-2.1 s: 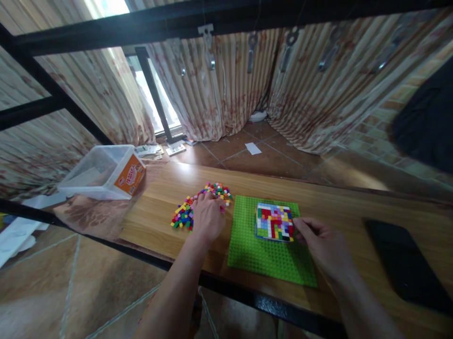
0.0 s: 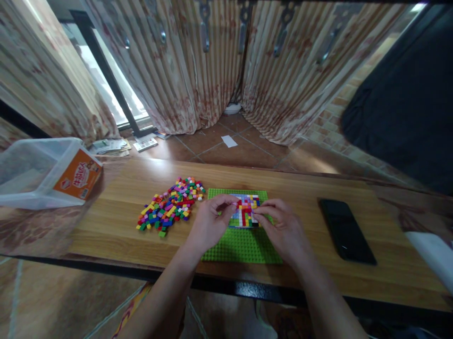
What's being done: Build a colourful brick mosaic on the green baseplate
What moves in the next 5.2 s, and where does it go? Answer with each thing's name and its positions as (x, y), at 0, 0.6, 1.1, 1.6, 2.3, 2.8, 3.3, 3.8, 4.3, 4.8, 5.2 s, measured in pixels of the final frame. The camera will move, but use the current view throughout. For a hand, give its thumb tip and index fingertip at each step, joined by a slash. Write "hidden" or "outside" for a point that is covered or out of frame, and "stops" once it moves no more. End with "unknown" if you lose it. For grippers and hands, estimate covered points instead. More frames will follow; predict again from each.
small pink brick: (237, 204) (238, 208) (250, 215) hidden hidden hidden hidden hidden hidden hidden hidden
small yellow brick: hidden hidden hidden hidden hidden hidden hidden hidden (248, 212) (251, 213) (261, 209)
left hand: (237, 206)/(241, 207) (238, 210)/(242, 213) (249, 216)/(255, 218) (256, 217)/(260, 220) (253, 219)/(259, 203) (241, 213)/(247, 204) (192, 203)/(199, 197) (194, 199)/(199, 199) (250, 216)/(246, 217) (250, 219)/(248, 220) (239, 207)/(237, 209)
right hand: (254, 214)/(251, 215) (252, 210)/(255, 210) (265, 204)/(263, 206) (265, 204)/(262, 208) (254, 214)/(256, 208) (254, 214)/(256, 209) (266, 207)/(266, 205) (266, 205)/(264, 204) (250, 215)/(245, 209) (254, 213)/(248, 214) (263, 209)/(259, 209)

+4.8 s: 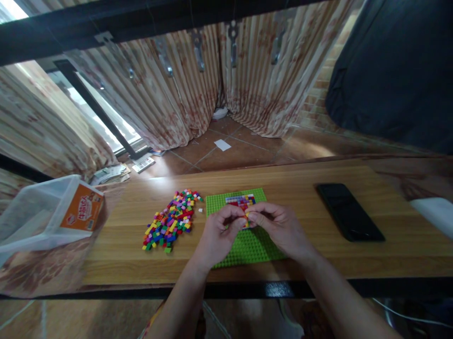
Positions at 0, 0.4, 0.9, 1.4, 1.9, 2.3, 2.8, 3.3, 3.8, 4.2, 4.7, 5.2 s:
small yellow brick: (246, 214) (256, 208) (249, 214) (248, 214) hidden hidden hidden hidden hidden hidden hidden hidden
small red brick: hidden hidden hidden hidden (240, 211) (245, 215) (255, 208) (248, 216) (248, 217) hidden hidden hidden
small red brick: hidden hidden hidden hidden hidden (243, 214) (235, 205) (233, 206) (234, 207) (239, 211) (247, 213) hidden
left hand: (246, 220)/(246, 221) (234, 210)/(233, 212) (234, 211)/(234, 213) (237, 213)/(237, 214) (240, 216)/(240, 209) (248, 220)/(246, 218) (238, 211)/(237, 208) (234, 210)/(234, 208) (235, 211)/(235, 211) (239, 213)/(242, 213) (246, 215)/(249, 213) (246, 214)/(248, 218)
right hand: (249, 214)/(245, 216) (257, 208)/(254, 208) (251, 212)/(249, 213) (248, 212)/(253, 212) (248, 212)/(244, 208) (247, 214)/(245, 218) (256, 210)/(254, 210) (250, 216)/(250, 218) (250, 216)/(250, 220) (252, 215)/(251, 216) (256, 209)/(253, 209) (250, 211)/(254, 210)

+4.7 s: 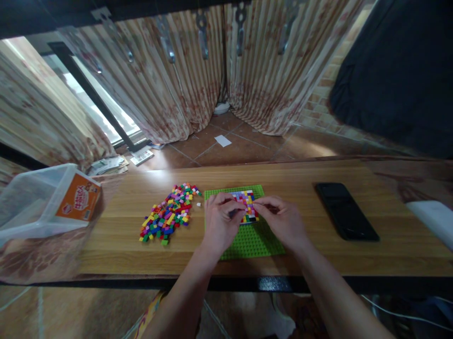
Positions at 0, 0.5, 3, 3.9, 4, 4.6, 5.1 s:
left hand: (244, 210)/(247, 209) (244, 210)/(246, 214) (239, 212)/(249, 204) (242, 213)/(251, 199) (243, 213)/(251, 198) stops

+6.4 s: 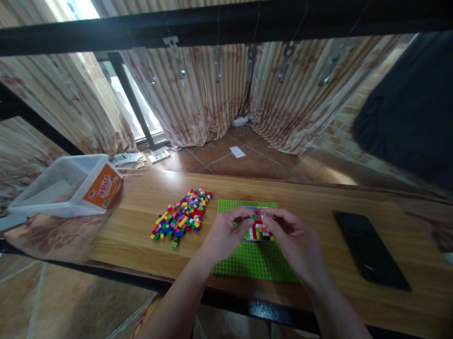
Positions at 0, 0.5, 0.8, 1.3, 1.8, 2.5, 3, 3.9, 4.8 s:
small white brick: hidden hidden (251, 218) (238, 207) (238, 209) (240, 212) (251, 223) (252, 228) hidden
left hand: (253, 221)/(258, 222) (258, 224)/(257, 230) (251, 220)/(253, 224) (237, 208)/(240, 212) (237, 210)/(241, 215) (239, 213)/(243, 218) (250, 223)/(254, 226) (251, 226)/(252, 230) (254, 229)/(253, 234)
right hand: (264, 219)/(260, 213) (260, 221)/(253, 220) (263, 220)/(258, 220) (255, 221)/(252, 223) (255, 222)/(254, 223) (255, 232)/(253, 222) (263, 228)/(260, 220) (261, 227)/(257, 223) (259, 222)/(266, 213)

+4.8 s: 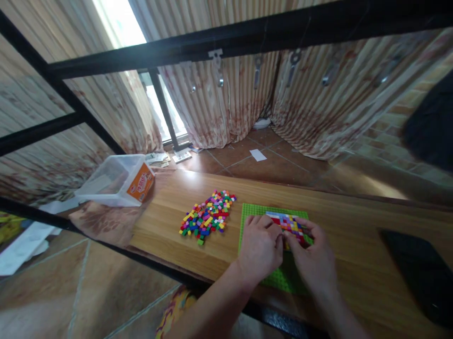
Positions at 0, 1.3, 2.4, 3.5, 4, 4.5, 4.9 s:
left hand: (282, 236)/(281, 241) (222, 208)/(223, 209) (277, 236)/(284, 233) (272, 234)/(280, 233) (272, 234)/(282, 234) (243, 210)/(248, 201) (217, 212)/(224, 209)
right hand: (288, 230)/(295, 220) (336, 223)/(338, 219) (291, 237)/(284, 236) (290, 230)/(299, 232) (287, 230)/(295, 233) (305, 225)/(302, 231) (307, 227)/(303, 230)

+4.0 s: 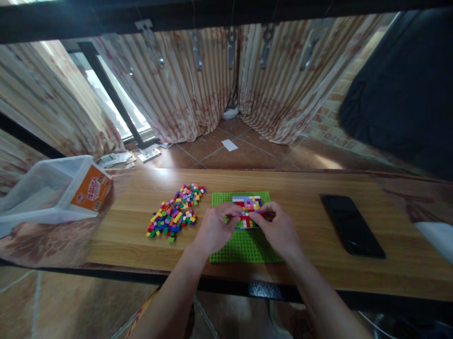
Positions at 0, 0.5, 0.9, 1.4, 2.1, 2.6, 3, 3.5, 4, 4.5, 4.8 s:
light green brick: hidden hidden hidden hidden (230, 208) (243, 212) (245, 212) hidden hidden hidden hidden
left hand: (238, 218)/(246, 216) (210, 201)/(214, 192) (187, 207)/(193, 204) (195, 209)/(197, 207) (229, 211)/(234, 207) (241, 214)/(249, 211) (242, 216)/(251, 215) (245, 216)/(254, 215) (243, 216)/(251, 219) (239, 214)/(253, 209) (236, 214)/(251, 206)
right hand: (251, 212)/(258, 213) (264, 205)/(264, 210) (267, 206)/(265, 209) (265, 207)/(264, 210) (265, 204)/(263, 209) (265, 204)/(262, 210) (264, 204)/(261, 210) (264, 204)/(261, 210) (264, 205)/(261, 211) (264, 206)/(260, 208) (258, 217)/(244, 213)

